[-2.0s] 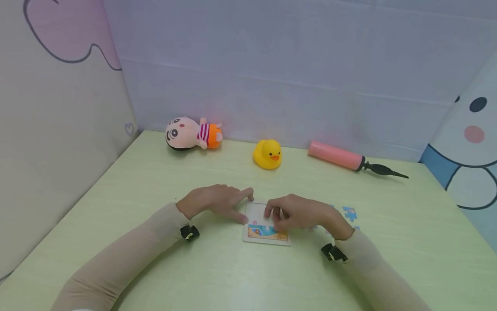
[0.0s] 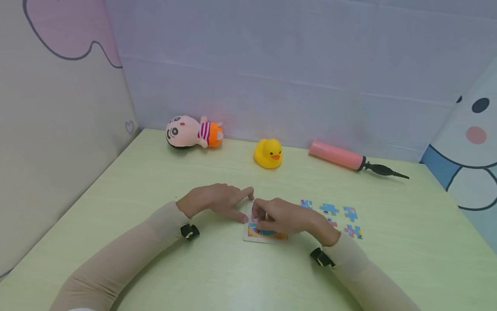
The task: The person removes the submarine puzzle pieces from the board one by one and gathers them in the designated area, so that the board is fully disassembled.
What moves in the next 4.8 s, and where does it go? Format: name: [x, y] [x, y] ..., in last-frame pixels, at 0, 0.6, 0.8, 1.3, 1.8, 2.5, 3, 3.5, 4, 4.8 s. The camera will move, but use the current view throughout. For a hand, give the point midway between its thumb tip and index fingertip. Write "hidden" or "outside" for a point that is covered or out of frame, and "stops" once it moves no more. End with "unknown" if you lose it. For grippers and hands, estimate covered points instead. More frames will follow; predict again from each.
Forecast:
orange and blue swirl corner puzzle piece: [256, 229] [261, 227] [269, 227] [292, 235] [304, 242] [310, 247] stops
right hand: [254, 224] [260, 220] [269, 220] [294, 229] [304, 236] [308, 239] [308, 244] [304, 239] [288, 233] [268, 232]

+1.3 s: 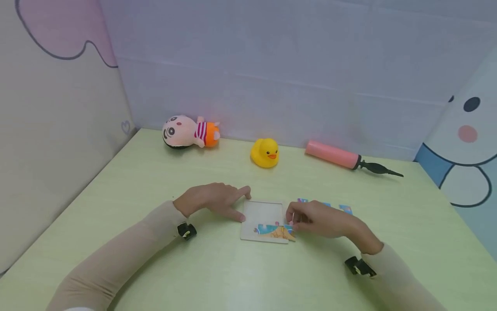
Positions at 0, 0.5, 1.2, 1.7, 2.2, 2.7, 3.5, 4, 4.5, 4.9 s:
orange and blue swirl corner puzzle piece: [289, 233] [301, 240] [306, 245] stops
right hand: [290, 227] [301, 234] [305, 237] [304, 242] [301, 237] [285, 232] [265, 231] stops

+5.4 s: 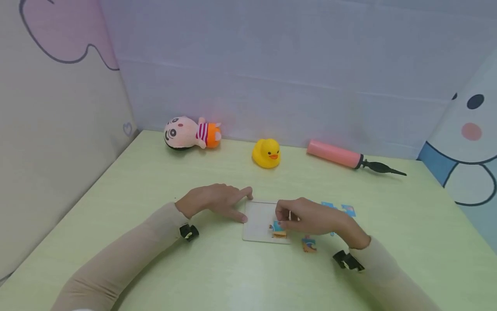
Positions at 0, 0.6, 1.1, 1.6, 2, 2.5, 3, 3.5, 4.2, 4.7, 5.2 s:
mostly blue edge puzzle piece: [278, 228] [316, 235] [330, 245] [333, 246] stops
yellow-orange corner puzzle piece: [280, 235] [280, 235] [280, 235] [280, 235] [280, 235] [280, 235] [280, 235] [280, 235] [280, 231] [289, 228] [324, 232]
right hand: [279, 225] [317, 232] [331, 242] [334, 244] [334, 245] [323, 239] [301, 233] [281, 232] [280, 228] [288, 222] [323, 226]

